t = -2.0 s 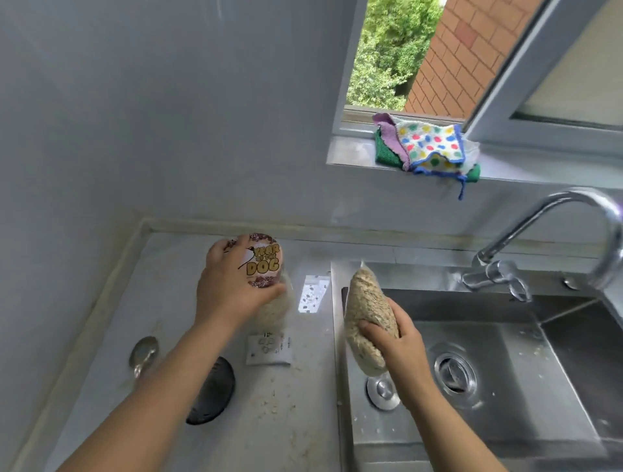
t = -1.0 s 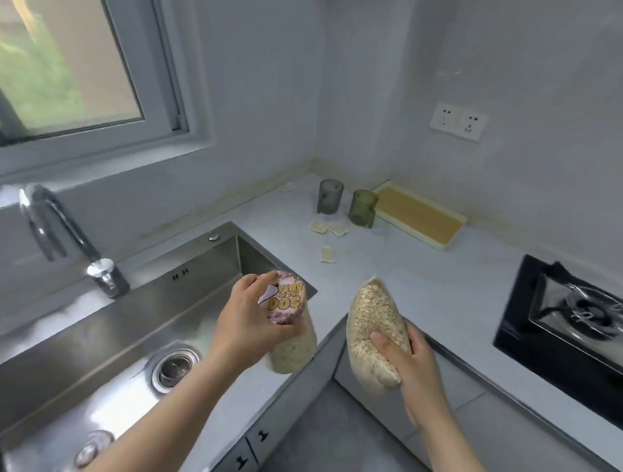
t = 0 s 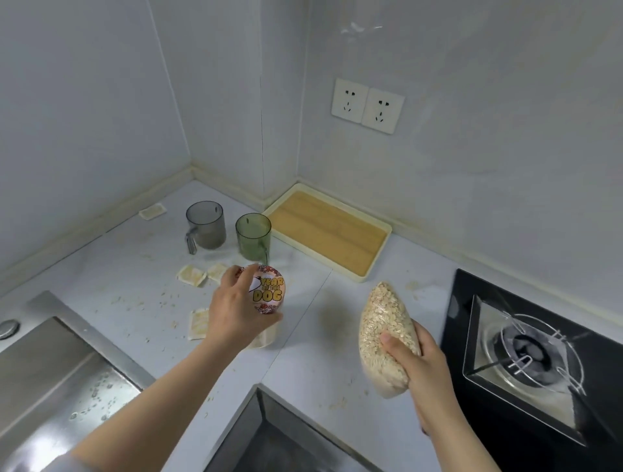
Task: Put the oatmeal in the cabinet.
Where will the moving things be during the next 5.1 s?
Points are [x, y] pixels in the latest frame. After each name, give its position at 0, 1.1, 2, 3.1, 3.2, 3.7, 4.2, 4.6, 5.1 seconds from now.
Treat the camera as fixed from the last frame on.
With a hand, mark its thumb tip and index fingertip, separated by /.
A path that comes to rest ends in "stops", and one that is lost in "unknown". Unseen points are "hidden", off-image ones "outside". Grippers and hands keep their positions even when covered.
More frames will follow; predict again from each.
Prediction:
oatmeal jar with cartoon lid: [264, 307] [253, 266] hidden hidden hidden hidden hidden hidden hidden
clear zip bag of oatmeal: [386, 339] [318, 300] outside hidden hidden hidden hidden hidden hidden
left hand: [281, 314]/[258, 266] [316, 266]/[287, 284] outside unknown
right hand: [382, 335]/[392, 315] [307, 309]/[321, 266] outside unknown

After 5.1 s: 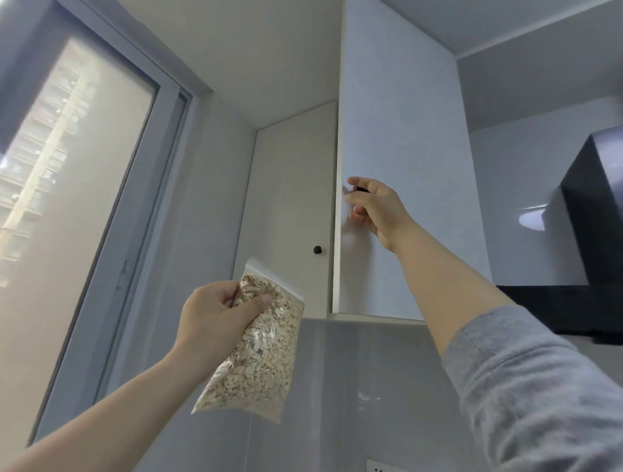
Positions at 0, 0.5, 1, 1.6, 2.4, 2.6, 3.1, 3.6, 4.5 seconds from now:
clear zip bag of oatmeal: [256, 343] [258, 315] [286, 331] [395, 356] [377, 364] [380, 335] [422, 291] [431, 277] [454, 290]
white cabinet door with black knob: [409, 170] [427, 150] [455, 140] [481, 138] [543, 194] stops
left hand: [272, 293]/[262, 303] [283, 269]/[273, 280] [311, 279]/[299, 293] [395, 292]/[386, 300] [369, 323]/[364, 334] [357, 308]/[360, 314] [378, 304]/[375, 303] [392, 298]/[384, 292] [393, 302]/[376, 310]
right hand: [345, 196]/[346, 182] [375, 176]/[412, 158] [454, 240]/[467, 239] [543, 260]/[536, 246] [388, 359]/[385, 352] [387, 324]/[392, 323] [426, 278]/[437, 285] [430, 266]/[445, 265] [453, 298]/[470, 286]

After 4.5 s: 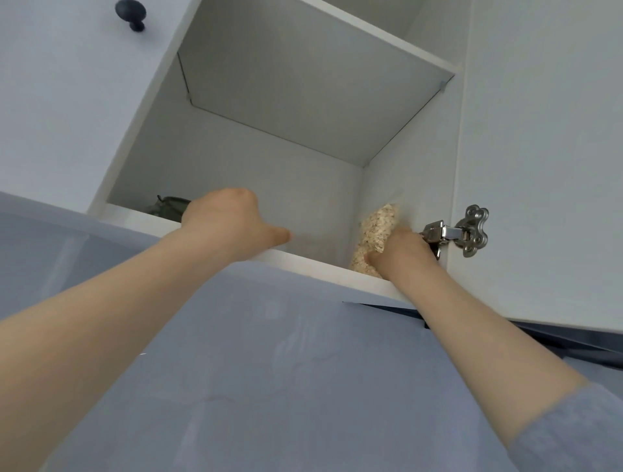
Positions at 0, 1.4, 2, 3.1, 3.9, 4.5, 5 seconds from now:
left hand: [284, 228]/[244, 232] [179, 328]/[169, 309] unknown
right hand: [367, 250]/[394, 239] [293, 306]/[296, 304] unknown

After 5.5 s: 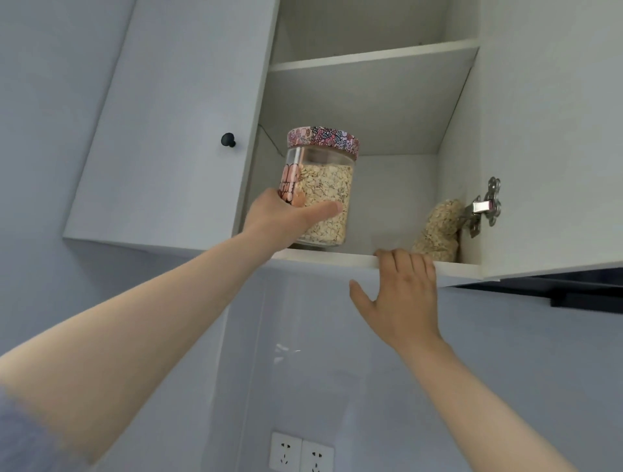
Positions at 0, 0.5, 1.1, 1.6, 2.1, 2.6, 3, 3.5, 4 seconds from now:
oatmeal jar with cartoon lid: [318, 187] [336, 209] [341, 212] [373, 227] stops
white cabinet door with black knob: [553, 131] [553, 131] [553, 131] [553, 131] [553, 131] [553, 131] outside outside hidden
left hand: [338, 203]/[301, 210] [357, 219]/[318, 227] [333, 221]/[330, 195] [359, 243]/[364, 235] [346, 257]/[334, 270] [354, 335]/[336, 279] [449, 307]/[416, 239] unknown
right hand: [356, 279]/[380, 263] [359, 278]/[378, 268] [359, 278]/[378, 268] [401, 280]/[413, 267] [401, 279]/[413, 267] [538, 296]/[560, 281] outside outside outside

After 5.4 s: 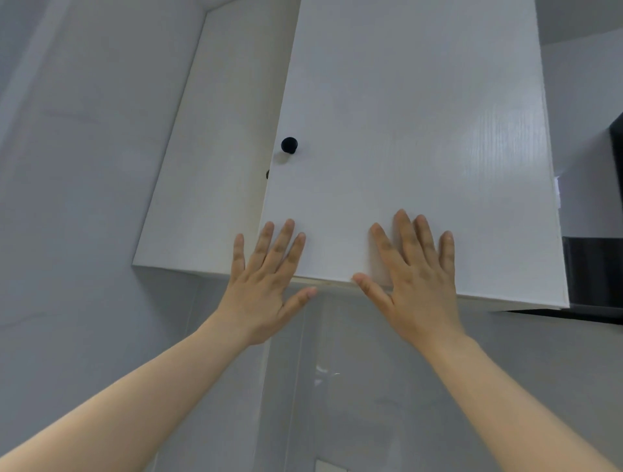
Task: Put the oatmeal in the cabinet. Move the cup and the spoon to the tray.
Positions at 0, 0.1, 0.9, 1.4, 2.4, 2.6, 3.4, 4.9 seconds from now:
white cabinet door with black knob: [414, 141] [419, 148] [425, 174] [422, 225] hidden hidden hidden hidden
left hand: [313, 284]/[299, 231] [317, 287]/[302, 233] [336, 301]/[312, 244] [321, 358]/[303, 307] outside outside outside outside
right hand: [360, 271]/[379, 226] [361, 271]/[380, 229] [365, 276]/[383, 237] [351, 339]/[351, 312] outside outside outside outside

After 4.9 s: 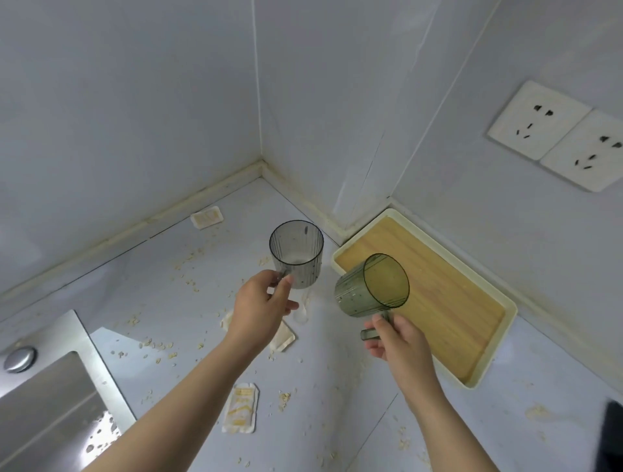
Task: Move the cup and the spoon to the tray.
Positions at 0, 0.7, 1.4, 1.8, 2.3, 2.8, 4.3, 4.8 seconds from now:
gray ribbed translucent cup: [297, 254] [402, 245] [397, 220] [400, 213] [399, 215] [399, 215] [399, 215] hidden
green ribbed translucent cup: [372, 286] [484, 307] [471, 292] [465, 281] [439, 251] [436, 243] [436, 243] hidden
left hand: [287, 273]/[290, 282] [399, 256]/[396, 261] [398, 229]/[395, 239] [403, 226]/[401, 227] [384, 258]/[379, 244] [372, 289]/[374, 281] outside unknown
right hand: [376, 318]/[366, 325] [485, 333]/[473, 340] [475, 316]/[464, 318] [469, 303]/[459, 306] [443, 265]/[435, 270] [428, 267]/[434, 260] outside unknown

